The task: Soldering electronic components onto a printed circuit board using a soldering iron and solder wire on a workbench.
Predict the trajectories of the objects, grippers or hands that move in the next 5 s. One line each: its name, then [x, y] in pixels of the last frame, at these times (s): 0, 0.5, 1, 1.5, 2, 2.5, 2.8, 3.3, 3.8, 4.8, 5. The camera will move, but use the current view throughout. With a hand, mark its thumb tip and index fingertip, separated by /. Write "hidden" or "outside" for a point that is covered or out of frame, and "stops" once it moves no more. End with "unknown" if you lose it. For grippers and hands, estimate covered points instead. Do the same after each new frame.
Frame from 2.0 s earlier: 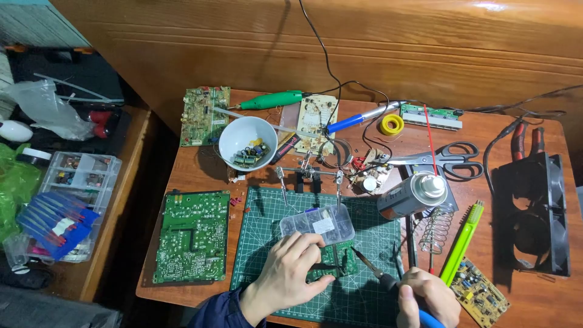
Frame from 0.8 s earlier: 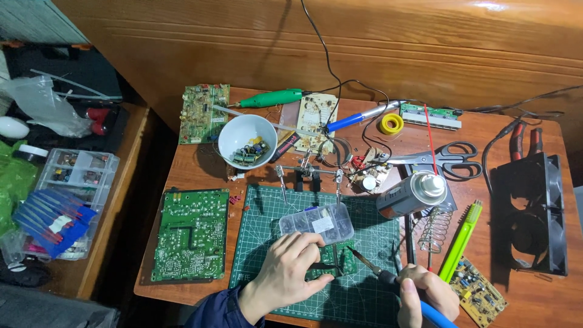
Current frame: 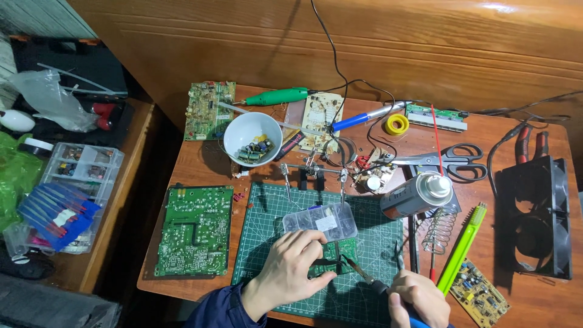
right hand: [390, 289]/[390, 304] [388, 286]/[387, 303] [388, 287]/[387, 301] [386, 285]/[383, 295] [391, 285]/[390, 300] [385, 283]/[387, 301] [386, 286]/[385, 299] [397, 284]/[403, 306] [398, 279]/[399, 302] [398, 284]/[396, 303] [397, 283]/[402, 306]

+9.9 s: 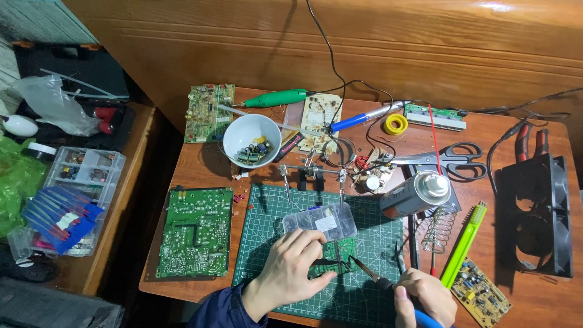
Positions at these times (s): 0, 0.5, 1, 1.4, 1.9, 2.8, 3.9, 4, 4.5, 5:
blue-handled soldering iron: [394, 290] [394, 289] [394, 288] [404, 289] [402, 289] [405, 301] [415, 317] [414, 314] [418, 300] [413, 311]
black tweezers: [323, 262] [324, 263] [323, 262] [323, 262] [321, 261] [304, 258] [287, 273] [286, 273] [308, 271] [313, 273]
small green circuit board: [333, 256] [333, 256] [333, 256] [333, 255] [332, 256] [333, 258] [316, 248] [314, 248] [324, 257] [327, 257]
left hand: [333, 274]/[313, 263] [333, 274]/[313, 263] [334, 274]/[314, 262] [334, 274]/[313, 261] [339, 280]/[313, 260] [323, 251]/[298, 259] [315, 274]/[281, 274] [314, 274]/[293, 246] [322, 277]/[302, 272] [326, 281]/[305, 274]
right hand: [398, 282]/[400, 305] [399, 283]/[402, 306] [400, 282]/[401, 303] [413, 283]/[413, 300] [407, 282]/[408, 304] [415, 305]/[406, 306] outside/[421, 315] outside/[421, 311] [421, 311]/[429, 299] outside/[422, 308]

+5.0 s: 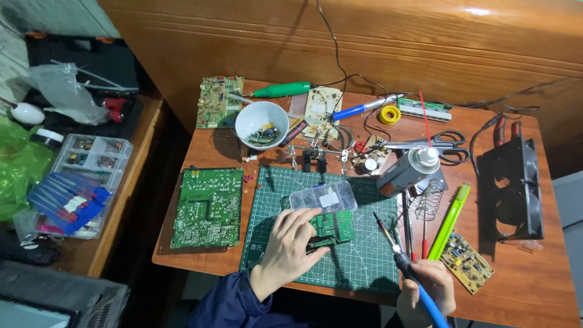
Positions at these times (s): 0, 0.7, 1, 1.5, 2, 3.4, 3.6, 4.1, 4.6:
blue-handled soldering iron: [407, 271] [428, 265] [427, 250] [424, 228] stops
black tweezers: [318, 240] [321, 258] [323, 261] [324, 260] [324, 261] [325, 280] [325, 279] [279, 238] [272, 247]
silver craft knife: [396, 239] [396, 239] [396, 239] [396, 239] [396, 239] [365, 280] [348, 277] [350, 268] [362, 259]
thin grey strip: hidden [261, 260] [261, 260] [261, 260] [261, 260] [338, 268] [330, 266] [313, 263] [338, 260]
left hand: [329, 248]/[311, 239] [339, 261]/[315, 255] [336, 269]/[316, 257] [341, 263]/[317, 258] [339, 268]/[318, 258] [332, 268]/[323, 276] [329, 269]/[326, 275] [284, 244]/[270, 249] [335, 271]/[329, 266]
right hand: [411, 280]/[415, 266] [423, 267]/[425, 259] [417, 246]/[424, 243] [402, 222]/[418, 222] [405, 243]/[446, 227] [359, 275]/[361, 257] [350, 278]/[346, 263] [353, 269]/[346, 261] [366, 266]/[368, 256]

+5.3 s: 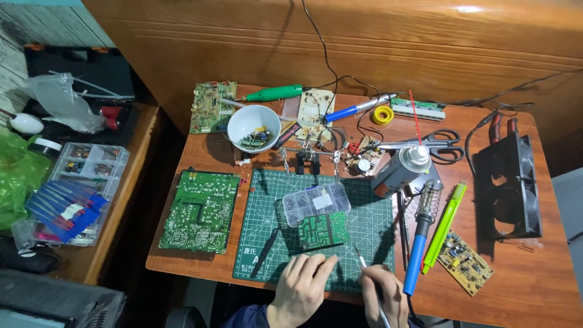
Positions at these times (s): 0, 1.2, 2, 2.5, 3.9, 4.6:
silver craft knife: [372, 284] [362, 293] [353, 297] [353, 297] [355, 300] [360, 298]
left hand: [329, 263]/[334, 256] [337, 265]/[331, 267] [334, 264]/[327, 276] [332, 264]/[324, 282] [333, 265]/[328, 279] [332, 265]/[322, 286]
right hand: [368, 276]/[363, 270] [353, 274]/[355, 282] [345, 284]/[349, 295] [348, 286]/[352, 300] [346, 285]/[354, 294] [351, 285]/[361, 297]

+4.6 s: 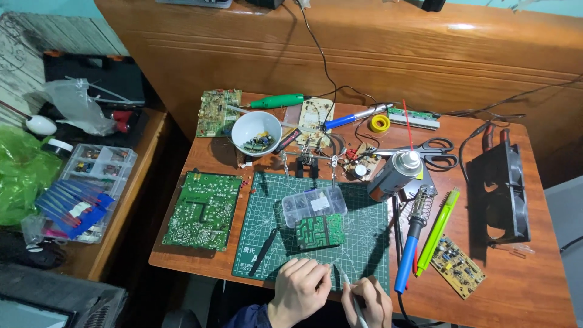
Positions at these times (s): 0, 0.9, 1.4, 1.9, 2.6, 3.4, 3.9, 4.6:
silver craft knife: [353, 299] [355, 297] [372, 291] [365, 294] [350, 300] [349, 298] [347, 297] [359, 290]
left hand: [327, 264]/[317, 284] [331, 265]/[324, 275] [332, 266]/[329, 269] [333, 264]/[327, 271] [332, 263]/[322, 278] [330, 267]/[326, 278] [330, 267]/[324, 280] [339, 266]/[337, 271]
right hand: [345, 286]/[355, 298] [347, 280]/[356, 296] [361, 278]/[371, 280] [356, 279]/[363, 284] [342, 288]/[350, 298] [342, 285]/[349, 298] [339, 281]/[349, 298] [350, 278]/[358, 279]

